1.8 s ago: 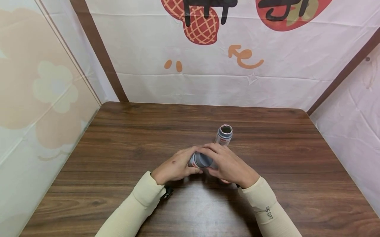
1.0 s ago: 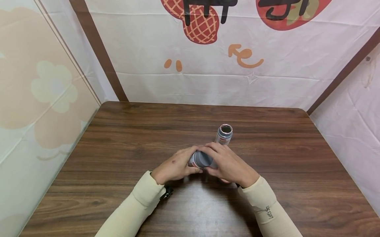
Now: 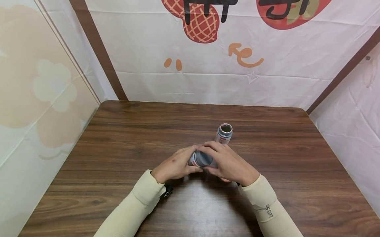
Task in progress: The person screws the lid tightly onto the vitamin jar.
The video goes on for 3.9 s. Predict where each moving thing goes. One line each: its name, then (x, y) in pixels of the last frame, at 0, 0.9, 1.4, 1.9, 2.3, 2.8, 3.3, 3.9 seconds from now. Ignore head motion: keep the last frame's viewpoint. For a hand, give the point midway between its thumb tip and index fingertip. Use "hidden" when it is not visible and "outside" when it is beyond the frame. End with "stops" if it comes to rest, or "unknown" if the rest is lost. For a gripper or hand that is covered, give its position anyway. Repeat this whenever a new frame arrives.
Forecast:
vitamin jar with white and orange label: (193, 160) (194, 160) (195, 161) (196, 159) (193, 156) (189, 156) (185, 152) (178, 147)
gray screw lid: (203, 158) (204, 157) (204, 157) (204, 154) (198, 150) (189, 146) (185, 142) (177, 137)
left hand: (196, 160) (197, 158) (197, 158) (196, 157) (191, 155) (184, 151) (179, 148) (170, 143)
right hand: (193, 158) (193, 158) (194, 158) (196, 154) (195, 156) (189, 156) (185, 155) (177, 150)

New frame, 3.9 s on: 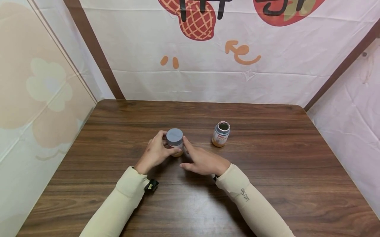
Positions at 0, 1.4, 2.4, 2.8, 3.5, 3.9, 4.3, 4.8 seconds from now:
vitamin jar with white and orange label: (175, 145) (170, 140) stops
gray screw lid: (175, 136) (169, 129) stops
left hand: (168, 142) (161, 136) (168, 125) (193, 132) (211, 128) (215, 129) stops
right hand: (174, 149) (167, 144) (182, 150) (199, 157) (213, 169) (212, 171) stops

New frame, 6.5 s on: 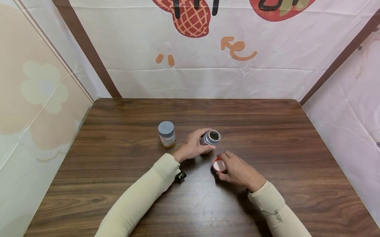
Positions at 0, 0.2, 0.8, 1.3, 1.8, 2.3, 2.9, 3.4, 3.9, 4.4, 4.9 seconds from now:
vitamin jar with white and orange label: (210, 139) (209, 140) (207, 143) (204, 146) (202, 148) (201, 149) (201, 151) (199, 151) (197, 152) stops
gray screw lid with orange interior: (219, 165) (220, 164) (220, 163) (221, 158) (222, 154) (222, 153) (222, 153) (215, 151) (209, 151) stops
left hand: (207, 139) (205, 141) (204, 144) (201, 147) (199, 149) (198, 150) stops
right hand: (211, 166) (211, 166) (210, 165) (211, 158) (213, 154) (214, 155) (211, 152) (205, 150) (199, 149) (197, 149) (196, 149)

